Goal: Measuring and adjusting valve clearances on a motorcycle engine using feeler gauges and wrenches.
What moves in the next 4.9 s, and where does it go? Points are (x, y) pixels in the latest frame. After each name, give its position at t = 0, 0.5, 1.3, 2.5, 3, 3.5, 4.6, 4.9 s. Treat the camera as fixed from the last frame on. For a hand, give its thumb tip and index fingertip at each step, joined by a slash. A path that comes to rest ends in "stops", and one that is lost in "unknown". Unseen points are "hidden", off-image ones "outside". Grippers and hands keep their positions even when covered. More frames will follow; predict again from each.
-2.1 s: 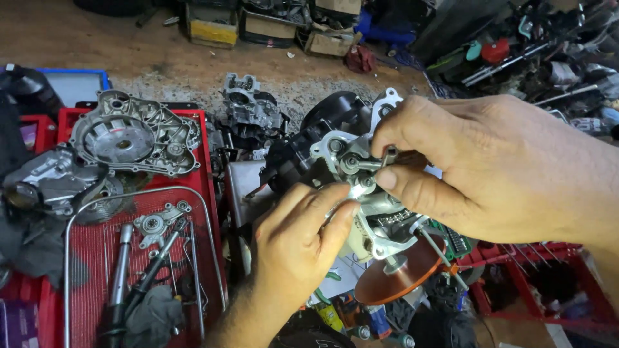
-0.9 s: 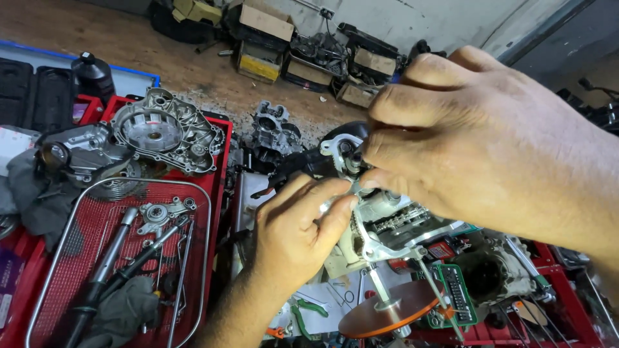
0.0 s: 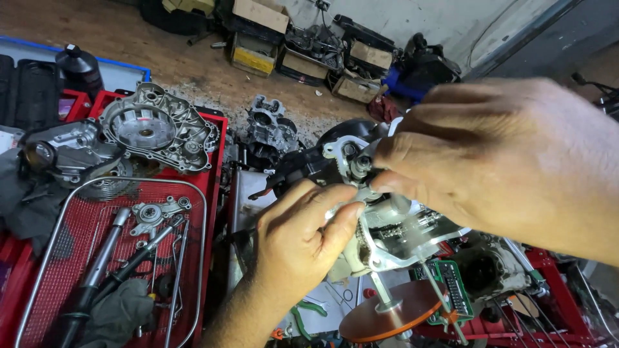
steel T-handle valve adjusting tool: hidden hidden hidden (353, 208) (353, 208) (350, 208) (353, 204) (355, 189)
left hand: (356, 204)/(351, 190) (357, 205)/(358, 186) (357, 209)/(361, 182) (355, 209)/(351, 182) (361, 208)/(358, 190) (359, 206)/(362, 193) stops
right hand: (382, 196)/(388, 171) (382, 196)/(402, 169) (381, 189)/(429, 167) (389, 178)/(409, 179) (392, 171)/(404, 177) (395, 174)/(405, 171) (387, 178)/(401, 178) (397, 172)/(407, 167)

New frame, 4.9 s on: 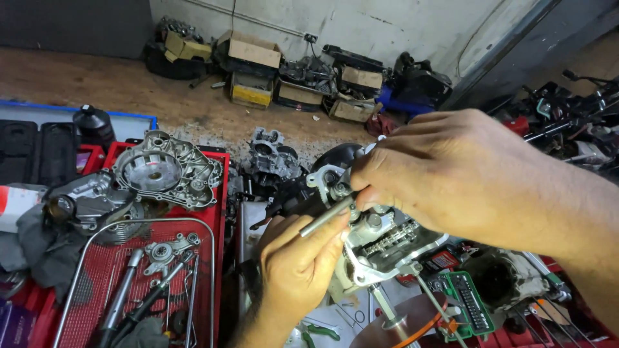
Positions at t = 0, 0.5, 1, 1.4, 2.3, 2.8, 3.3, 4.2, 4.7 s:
steel T-handle valve adjusting tool: (330, 214) (328, 230) (323, 225) (326, 216) (323, 215) (324, 224) (321, 217) (342, 199) (422, 243)
left hand: (341, 229)/(346, 213) (338, 226)/(338, 219) (338, 227)/(337, 215) (337, 225)/(340, 210) (336, 223)/(340, 210) (335, 224)/(337, 213) (336, 224)/(336, 213) (337, 226)/(336, 214) (357, 204)/(348, 206)
right hand: (364, 196)/(370, 191) (357, 199)/(362, 202) (360, 197)/(366, 204) (364, 196)/(373, 190) (357, 202)/(366, 188) (357, 196)/(363, 201) (359, 191)/(368, 200) (373, 202)/(385, 175) (469, 260)/(452, 244)

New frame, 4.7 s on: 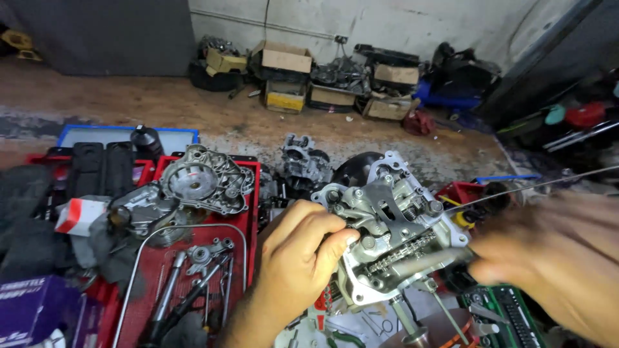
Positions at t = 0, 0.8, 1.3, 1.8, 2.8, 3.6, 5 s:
steel T-handle valve adjusting tool: (433, 261) outside outside outside outside (101, 321) (333, 256)
feeler gauge set: hidden hidden (359, 246) hidden hidden hidden (298, 301)
silver ring wrench: hidden hidden hidden hidden (209, 294) (188, 306) (403, 315)
left hand: (349, 229)/(342, 230) (350, 226)/(331, 230) (318, 238)/(315, 235) outside/(187, 343) outside (96, 329)/(107, 311) (330, 268)/(340, 250)
right hand: (482, 282)/(465, 263) outside outside (190, 306)/(197, 302) (225, 297)/(216, 302) (219, 328)/(215, 332) outside/(433, 304)

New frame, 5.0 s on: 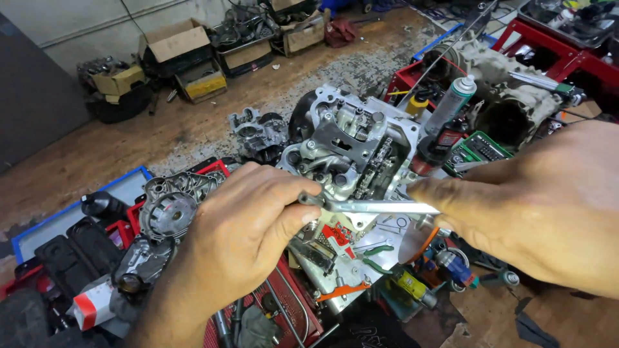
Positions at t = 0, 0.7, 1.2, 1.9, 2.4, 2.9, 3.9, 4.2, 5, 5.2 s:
steel T-handle valve adjusting tool: (309, 199) (316, 178) (321, 167) (317, 178) (318, 175) (310, 172) (313, 171) (313, 168) (315, 174) (316, 162)
silver ring wrench: (392, 207) (387, 183) (388, 180) (372, 143) (380, 151) (368, 167) (364, 149) (365, 150) (508, 95) (481, 120)
left hand: (313, 210)/(313, 191) (306, 183)/(317, 167) (303, 176)/(317, 161) (305, 176)/(315, 162) (315, 185)/(314, 170) (319, 174)/(310, 164) (321, 176)/(310, 164) (323, 173)/(308, 169) (299, 175)/(313, 160) (311, 167)/(321, 158)
right hand: (446, 226)/(408, 185) (447, 197)/(406, 162) (464, 192)/(406, 160) (446, 143)/(395, 113) (408, 154)/(431, 137) (376, 179)/(439, 177) (370, 149)/(425, 128) (369, 155)/(441, 139) (352, 184)/(361, 159) (316, 192)/(359, 153)

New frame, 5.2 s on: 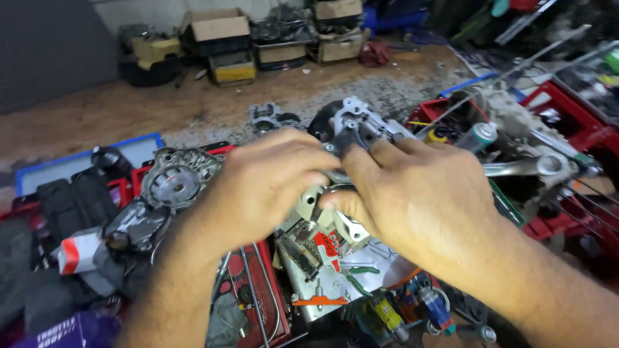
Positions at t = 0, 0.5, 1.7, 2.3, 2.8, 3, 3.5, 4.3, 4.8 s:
steel T-handle valve adjusting tool: (328, 171) (336, 147) (339, 135) (334, 134) (325, 138) (319, 141) (319, 173) stops
feeler gauge set: (301, 247) (311, 229) (333, 202) (332, 197) (330, 195) (327, 200) (320, 214) (308, 238) (308, 238)
silver ring wrench: (493, 169) (493, 139) (416, 94) (421, 96) (428, 95) (437, 100) (436, 127) (492, 151) (497, 160)
left hand: (323, 174)/(335, 169) (327, 219)/(312, 208) (326, 199)/(315, 193) (326, 195)/(319, 189) (325, 198)/(317, 189) (321, 203)/(315, 187) (316, 191)/(308, 167) (302, 180)/(312, 172) (304, 179)/(311, 168)
right hand: (322, 199)/(371, 173) (354, 159)/(379, 160) (336, 148)/(345, 121) (333, 149)/(346, 124) (326, 151)/(346, 131) (329, 154)/(350, 137) (322, 176)/(338, 171) (352, 183)/(369, 174) (357, 184)/(364, 174)

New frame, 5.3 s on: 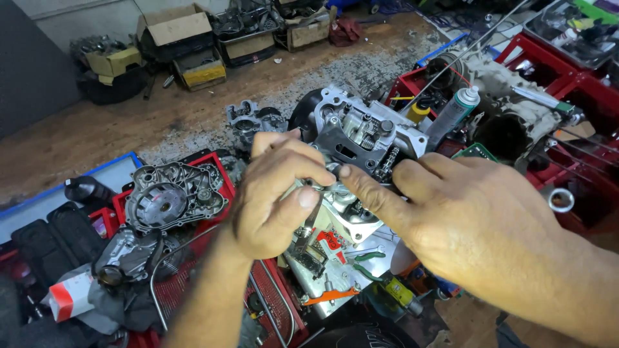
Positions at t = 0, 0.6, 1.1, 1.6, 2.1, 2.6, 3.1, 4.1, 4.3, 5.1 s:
steel T-handle valve adjusting tool: (311, 182) (283, 153) (259, 128) (258, 126) (286, 159) (311, 189) (313, 189) (283, 179) (256, 157) (266, 155)
feeler gauge set: (307, 251) (307, 251) (307, 251) (307, 251) (307, 251) (307, 251) (307, 251) (307, 251) (307, 251) (324, 196)
silver ring wrench: (551, 198) (353, 195) (350, 193) (349, 185) (541, 235) (552, 219) (524, 123) (468, 116) (486, 113) (394, 96)
left hand: (311, 190)/(330, 183) (310, 182)/(326, 181) (304, 182)/(328, 182) (304, 181)/(328, 182) (308, 179)/(329, 184) (305, 195)/(323, 178) (325, 191)/(312, 165) (292, 190)/(277, 147) (302, 210)/(275, 198) (316, 210)/(310, 200)
right hand: (378, 249)/(354, 170) (383, 197)/(375, 183) (378, 199)/(372, 181) (368, 174)/(393, 189) (388, 202)/(377, 183) (393, 197)/(388, 201) (355, 194)/(379, 171) (319, 211)/(324, 191) (291, 190)/(324, 184) (290, 163)/(305, 139)

